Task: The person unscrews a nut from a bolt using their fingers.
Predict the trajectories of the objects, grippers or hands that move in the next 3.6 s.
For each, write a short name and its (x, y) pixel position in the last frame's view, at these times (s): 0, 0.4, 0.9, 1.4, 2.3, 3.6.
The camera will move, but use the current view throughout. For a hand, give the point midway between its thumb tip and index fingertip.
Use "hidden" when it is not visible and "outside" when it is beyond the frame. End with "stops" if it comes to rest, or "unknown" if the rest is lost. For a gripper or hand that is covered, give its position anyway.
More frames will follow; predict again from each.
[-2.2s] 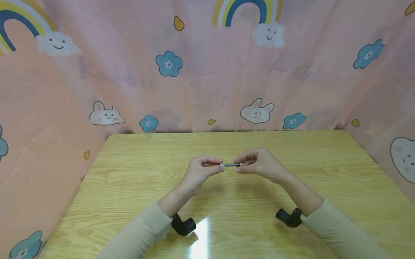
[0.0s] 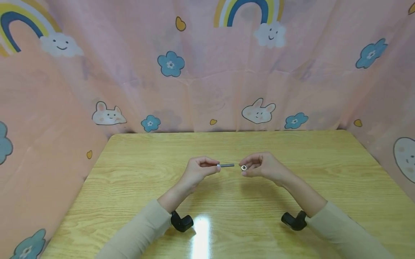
silver metal bolt: (224, 165) (226, 165) (226, 168) (225, 168) (229, 173) (229, 175)
silver hex nut: (244, 168) (242, 168) (243, 171) (244, 175) (242, 179) (240, 183)
left hand: (225, 166) (227, 166) (226, 168) (227, 167) (231, 171) (232, 174)
right hand: (246, 169) (245, 169) (247, 172) (248, 175) (245, 180) (244, 184)

